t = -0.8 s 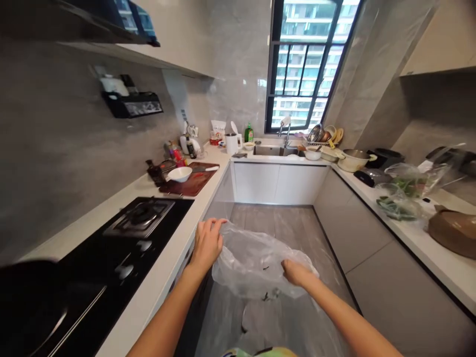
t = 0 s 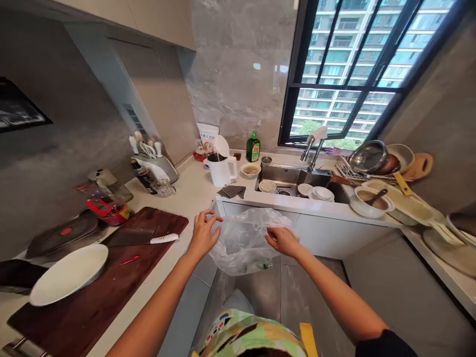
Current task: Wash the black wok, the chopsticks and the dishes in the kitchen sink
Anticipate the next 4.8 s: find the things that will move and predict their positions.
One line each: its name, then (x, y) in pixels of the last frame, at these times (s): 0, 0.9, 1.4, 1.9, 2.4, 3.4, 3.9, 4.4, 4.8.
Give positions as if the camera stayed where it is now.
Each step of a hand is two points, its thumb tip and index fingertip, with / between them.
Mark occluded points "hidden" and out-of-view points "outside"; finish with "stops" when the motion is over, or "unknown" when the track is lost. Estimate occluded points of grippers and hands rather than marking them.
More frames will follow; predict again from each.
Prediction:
clear plastic bag: (245, 241) (245, 140) (226, 160) (231, 164) (232, 164) (234, 157) stops
white electric kettle: (220, 168) (217, 170) (202, 175) stops
perforated metal sink strainer: hidden (269, 157) hidden hidden hidden (283, 184) (285, 186) (284, 183) (284, 180)
used filter net with food scraps: hidden (269, 157) hidden hidden hidden (282, 184) (282, 187) (283, 184) (283, 181)
left hand: (220, 226)/(223, 221) (237, 169)/(230, 167) (230, 165)/(226, 162) (228, 173)/(223, 168) (230, 174)/(222, 165) unknown
right hand: (269, 239)/(271, 242) (257, 141)/(258, 143) (237, 162)/(236, 163) (244, 165)/(243, 163) (241, 163)/(239, 162) (288, 191)/(286, 192) (282, 193)/(283, 194) unknown

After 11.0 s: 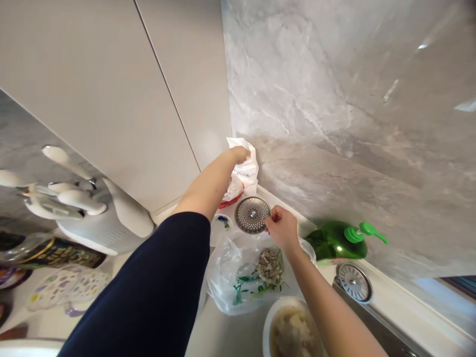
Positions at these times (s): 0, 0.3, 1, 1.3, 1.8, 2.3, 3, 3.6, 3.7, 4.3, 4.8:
perforated metal sink strainer: (252, 214) (253, 218) (259, 222) (297, 258) outside outside outside outside outside outside outside
clean white filter net: hidden hidden (248, 136) (326, 210) outside outside outside outside outside outside outside
left hand: (246, 160)/(249, 160) (242, 158)/(244, 156) (247, 133)/(248, 132) (325, 211)/(322, 204) outside outside outside outside outside outside outside
right hand: (269, 219)/(272, 224) (270, 221)/(273, 226) (277, 227)/(281, 233) (320, 276)/(325, 284) outside unknown

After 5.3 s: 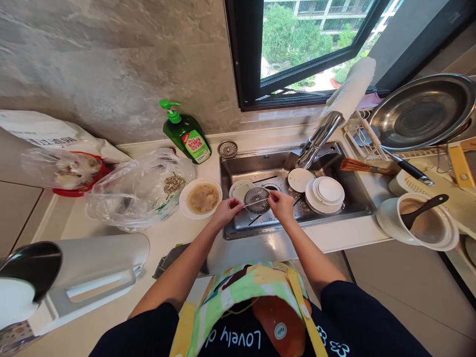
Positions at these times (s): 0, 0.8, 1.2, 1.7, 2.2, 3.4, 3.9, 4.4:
perforated metal sink strainer: (257, 200) (249, 194) (253, 194) (255, 197) (279, 217) (269, 196) hidden hidden
clean white filter net: (256, 202) (249, 201) (253, 197) (255, 198) (278, 217) (269, 196) hidden hidden
left hand: (245, 204)/(241, 208) (239, 198)/(235, 200) (244, 200)/(242, 202) (248, 203)/(244, 206) (272, 216)/(269, 218) (271, 205)/(273, 203) (267, 204)/(271, 200) (259, 203)/(259, 201)
right hand: (270, 196)/(267, 195) (259, 212)/(261, 211) (251, 215)/(251, 216) (261, 207)/(256, 204) (276, 218)/(275, 217) (265, 192)/(266, 192) unknown

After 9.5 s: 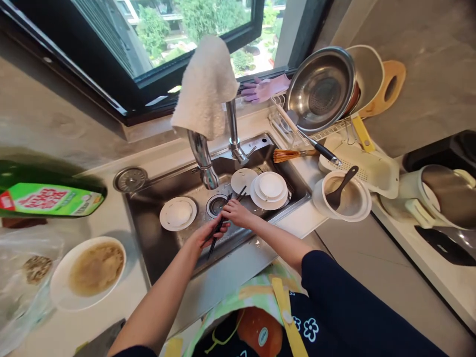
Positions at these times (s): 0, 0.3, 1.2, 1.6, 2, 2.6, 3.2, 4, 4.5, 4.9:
bunch of black chopsticks: (220, 222) (222, 215) (234, 208) (235, 208) (239, 209) (238, 210) (235, 221) (285, 209) (313, 240) outside
left hand: (224, 215)/(226, 219) (230, 220)/(228, 217) (242, 204)/(239, 210) (242, 206)/(241, 211) (246, 210)/(243, 214) (247, 214)/(242, 215) (245, 229)/(243, 230) (248, 234)/(247, 229) (315, 292)/(310, 278) outside
right hand: (224, 216)/(222, 217) (277, 184)/(274, 175) (268, 169)/(270, 169) (276, 176)/(283, 176) unknown

